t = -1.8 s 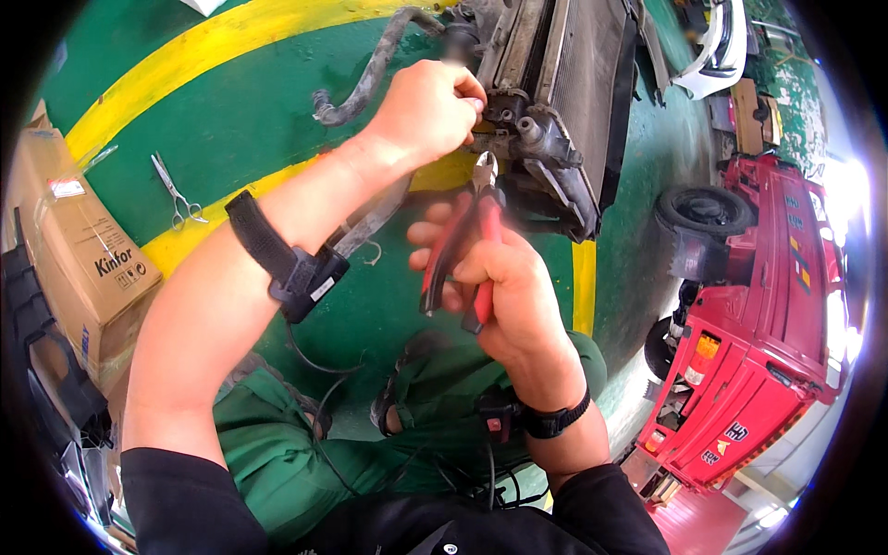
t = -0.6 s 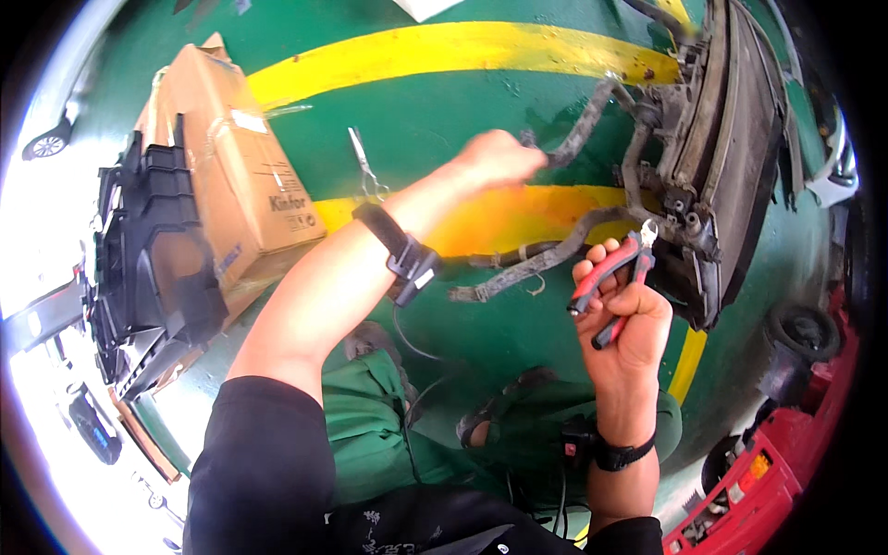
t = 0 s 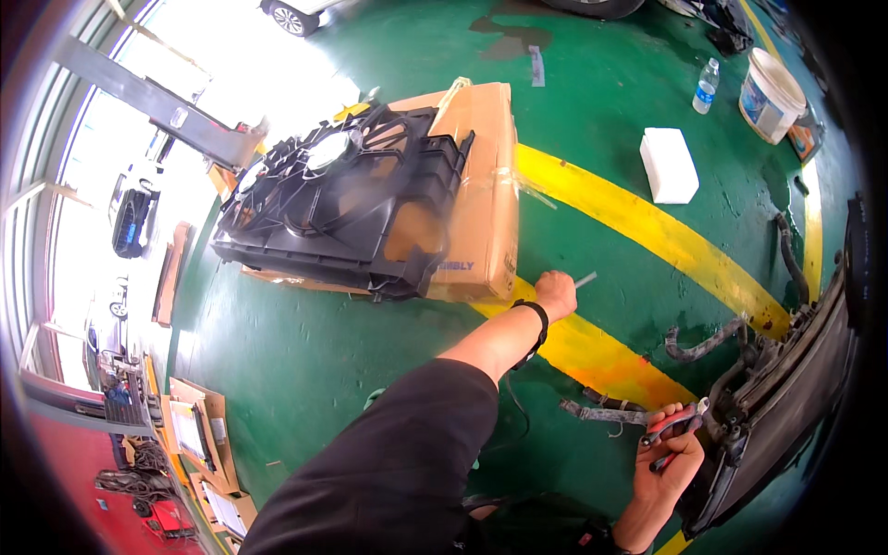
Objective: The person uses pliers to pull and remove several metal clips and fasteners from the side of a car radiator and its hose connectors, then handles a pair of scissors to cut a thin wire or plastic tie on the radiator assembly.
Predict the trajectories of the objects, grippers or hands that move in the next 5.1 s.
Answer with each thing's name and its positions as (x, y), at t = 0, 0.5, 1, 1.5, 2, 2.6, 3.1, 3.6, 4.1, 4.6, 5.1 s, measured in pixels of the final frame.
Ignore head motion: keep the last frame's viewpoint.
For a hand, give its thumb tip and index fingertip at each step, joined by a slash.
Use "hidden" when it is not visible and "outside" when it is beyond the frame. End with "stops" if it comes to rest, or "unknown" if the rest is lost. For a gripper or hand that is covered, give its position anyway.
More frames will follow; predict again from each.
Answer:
red and black cutting pliers: (680, 426) (682, 434) (726, 432) (750, 489) (751, 481) (749, 473) stops
silver scissors: (577, 284) (578, 294) (644, 324) (732, 366) (736, 380) (735, 398) (734, 401) (729, 387) (708, 310) (619, 243) (648, 274)
left hand: (563, 295)/(559, 285) (565, 297)/(567, 286) (647, 290)/(649, 290) (722, 358)/(731, 367) (727, 379)/(731, 384) (730, 393)/(725, 386) (734, 397)/(733, 396) (725, 394)/(722, 397) (700, 314)/(694, 309) (622, 256)/(616, 243) (664, 261)/(658, 265)
right hand: (671, 440)/(685, 403) (675, 444)/(690, 408) (719, 449)/(734, 419) (745, 491)/(755, 471) (746, 485)/(755, 465) (740, 475)/(747, 458) (739, 472)/(746, 457) (740, 470)/(747, 453) stops

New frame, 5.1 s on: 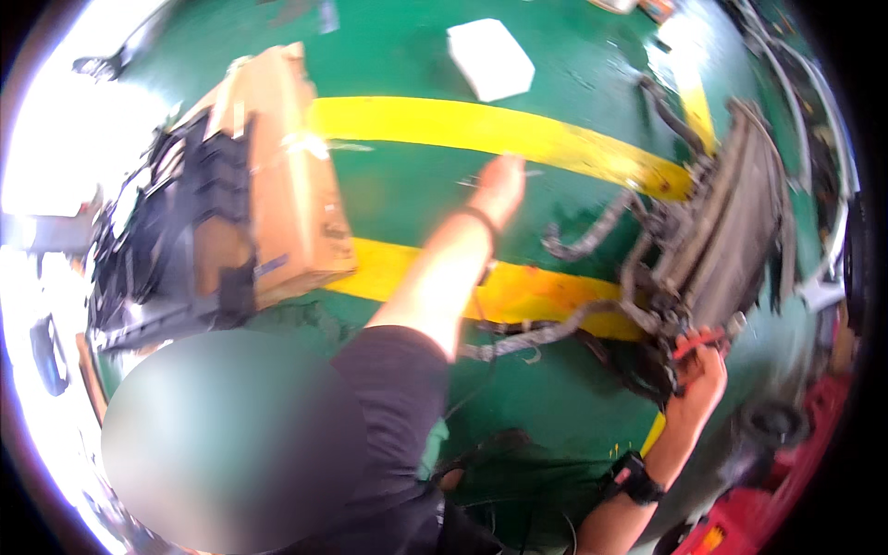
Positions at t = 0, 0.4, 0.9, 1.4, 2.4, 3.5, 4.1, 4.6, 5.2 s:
red and black cutting pliers: (705, 343) (667, 314) (620, 270) (591, 259) (597, 302) (680, 320) (716, 317) (673, 284) (667, 294)
silver scissors: (499, 178) (489, 185) hidden hidden (561, 220) (578, 240) (549, 224) hidden hidden
car radiator with hoses: (728, 229) (728, 229) (728, 229) (728, 229) (728, 229) (728, 229) (728, 229) (731, 261) (735, 261)
small square metal clip: hidden hidden hidden hidden (595, 215) (609, 233) hidden hidden hidden
left hand: (515, 158)/(511, 164) (507, 177)/(496, 171) (532, 184)/(534, 180) (543, 179)/(539, 183) (596, 201)/(602, 205) (597, 236)/(625, 234) (590, 216)/(587, 222) (589, 245)/(558, 246) (590, 260)/(558, 258)
right hand: (704, 345)/(702, 325) (665, 313)/(667, 288) (616, 266)/(611, 245) (569, 275)/(567, 270) (577, 325)/(574, 321) (655, 329)/(654, 321) (696, 325)/(710, 319) (668, 299)/(682, 297) (662, 310)/(676, 303)

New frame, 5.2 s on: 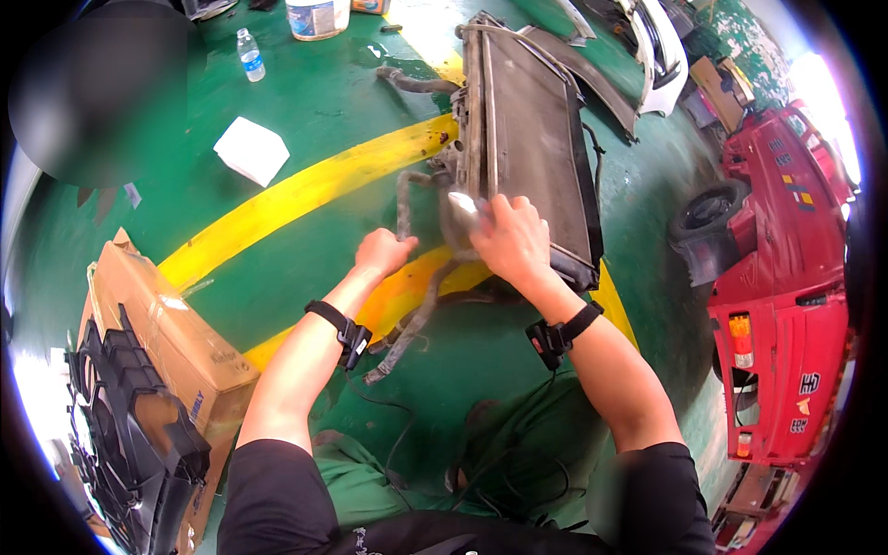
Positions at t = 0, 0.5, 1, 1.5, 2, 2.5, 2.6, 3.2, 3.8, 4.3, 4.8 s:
red and black cutting pliers: (477, 214) (470, 214) (468, 229) (475, 227) (489, 224) (577, 281) (564, 285) (573, 249) (641, 205) (635, 264) (623, 262)
silver scissors: hidden hidden hidden hidden hidden hidden hidden hidden hidden (321, 188) (337, 239)
car radiator with hoses: (527, 142) (531, 147) (523, 152) (522, 149) (526, 144) (525, 138) (516, 140) (517, 137) (469, 155) (453, 161) (457, 159)
left hand: (415, 239)/(392, 257) (406, 242)/(388, 257) (402, 252)/(383, 271) (409, 252)/(387, 267) (406, 250)/(386, 268) (413, 233)/(397, 259) (413, 230)/(399, 256) (415, 239)/(400, 271) (565, 341)/(545, 357) (348, 193)/(337, 198) (355, 232)/(338, 226)
right hand: (482, 228)/(492, 213) (476, 232)/(488, 219) (478, 243)/(488, 228) (482, 242)/(493, 227) (483, 232)/(506, 224) (565, 247)/(561, 262) (564, 250)/(555, 261) (561, 242)/(567, 253) (637, 211)/(640, 214) (624, 271)/(638, 271) (609, 271)/(626, 261)

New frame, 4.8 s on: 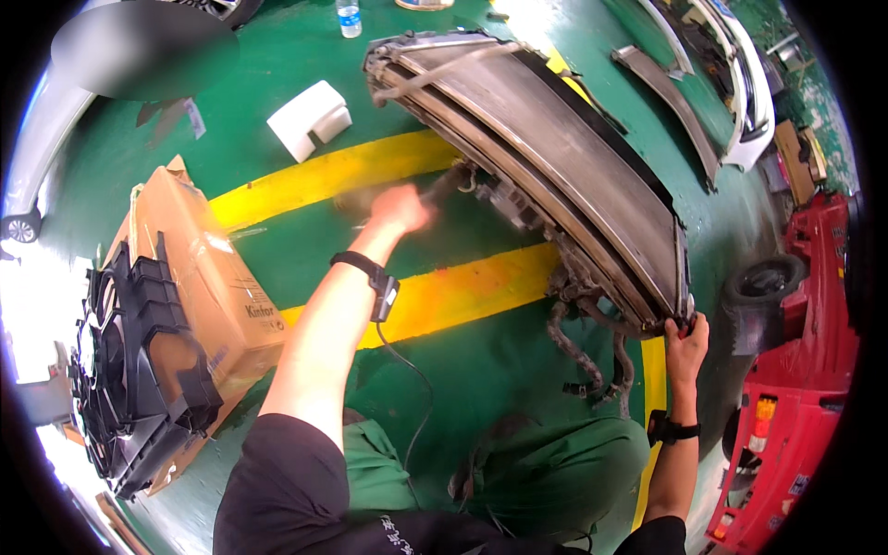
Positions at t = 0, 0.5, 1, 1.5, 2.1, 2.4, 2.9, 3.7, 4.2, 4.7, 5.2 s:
red and black cutting pliers: (687, 316) (715, 310) (724, 303) (538, 297) (425, 337) (463, 331) (409, 205) (370, 319) (350, 317) (334, 306) (337, 310)
silver scissors: (415, 217) (419, 268) (503, 351) (432, 373) (351, 273) (362, 270) (362, 271) (325, 297) (299, 293) (273, 336) (282, 341)
car radiator with hoses: (555, 166) (549, 175) (540, 220) (511, 212) stops
left hand: (434, 213)/(416, 202) (471, 284)/(458, 275) (496, 361)/(486, 356) (437, 350)/(450, 350) (372, 276)/(357, 253) (374, 273)/(368, 252) (373, 269)/(370, 256) (348, 303)/(360, 307) (326, 296)/(336, 299) (289, 322)/(288, 303) (295, 314)/(295, 309)
right hand: (672, 322)/(689, 317) (700, 315)/(715, 312) (709, 305)/(708, 307) (545, 317)/(516, 289) (427, 371)/(418, 362) (474, 376)/(459, 364) (422, 295)/(399, 255) (371, 371)/(341, 323) (338, 362)/(319, 308) (311, 337)/(312, 290) (330, 351)/(313, 305)

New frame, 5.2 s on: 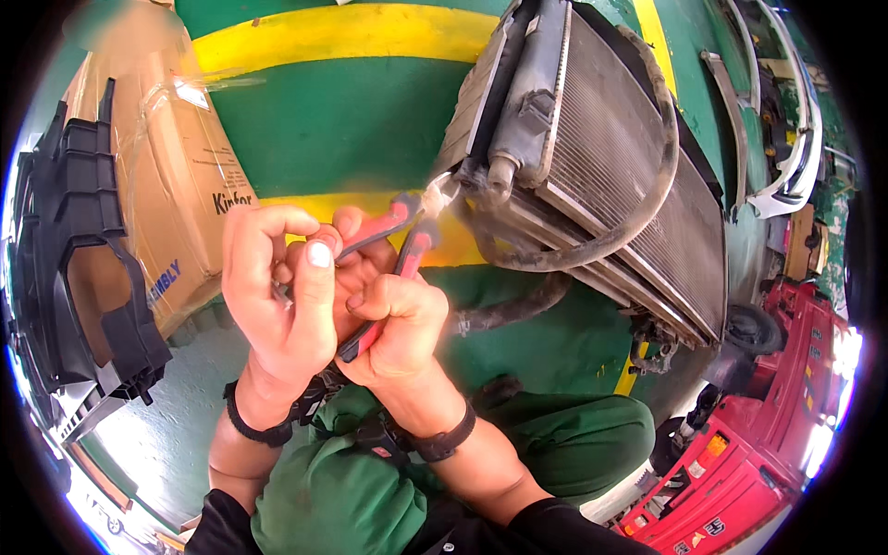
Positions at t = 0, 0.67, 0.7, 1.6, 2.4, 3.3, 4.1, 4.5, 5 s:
red and black cutting pliers: (393, 243) (383, 222) (384, 221) (439, 240) (542, 311) (396, 237) (395, 179) (404, 172) (496, 168)
silver scissors: (282, 289) (242, 227) (243, 232) (346, 264) hidden (139, 235) (145, 234) stops
left hand: (314, 240)/(312, 228) (276, 175)/(298, 178) (277, 178)/(299, 185) (371, 238)/(383, 267) (318, 247)/(325, 240) (139, 194)/(133, 171) (192, 148)/(198, 141) (419, 138)/(407, 163) (501, 105)/(510, 127)
right hand: (363, 310)/(345, 222) (341, 275)/(344, 182) (342, 277)/(346, 188) (399, 293)/(397, 281) (529, 367)/(506, 310) (385, 294)/(362, 266) (369, 220)/(372, 217) (365, 217)/(393, 190) (512, 193)/(465, 168)

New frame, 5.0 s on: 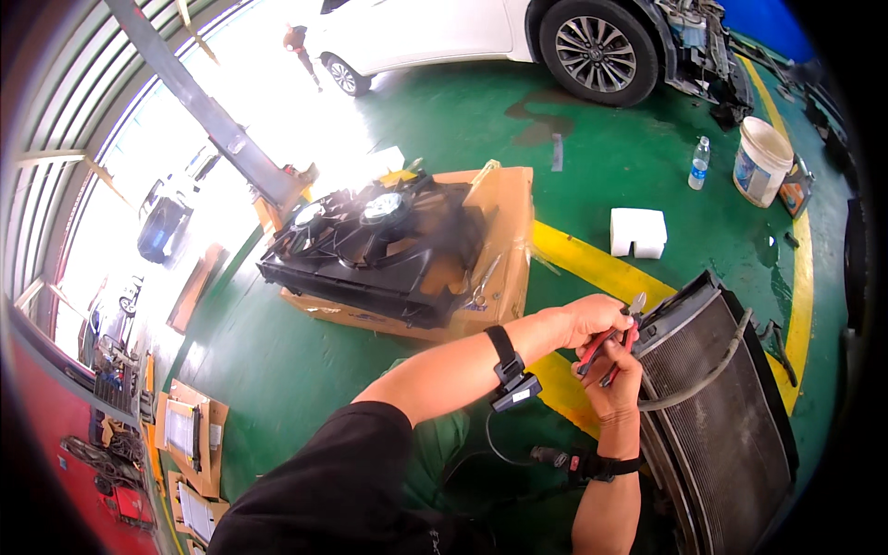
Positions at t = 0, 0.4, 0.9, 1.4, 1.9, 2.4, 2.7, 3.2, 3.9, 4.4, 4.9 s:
red and black cutting pliers: (616, 337) (609, 359) (601, 358) (582, 362) (579, 348) (582, 339) (582, 345) (582, 345) (580, 346) (580, 356) (601, 376)
left hand: (629, 319)/(631, 330) (627, 343)/(619, 354) (608, 362)/(603, 362) (579, 371)/(576, 359) (575, 357)/(580, 341) (581, 349)/(596, 323) (579, 354)/(591, 324) (583, 358)/(587, 320) (589, 357)/(582, 318) (586, 368)/(558, 359) (604, 388)/(578, 380)
right hand: (613, 340)/(605, 328) (594, 363)/(593, 351) (581, 365)/(583, 360) (557, 361)/(557, 356) (554, 342)/(555, 333) (566, 327)/(571, 311) (576, 339)/(572, 315) (577, 346)/(569, 323) (570, 337)/(568, 326) (552, 360)/(562, 351) (582, 395)/(591, 371)

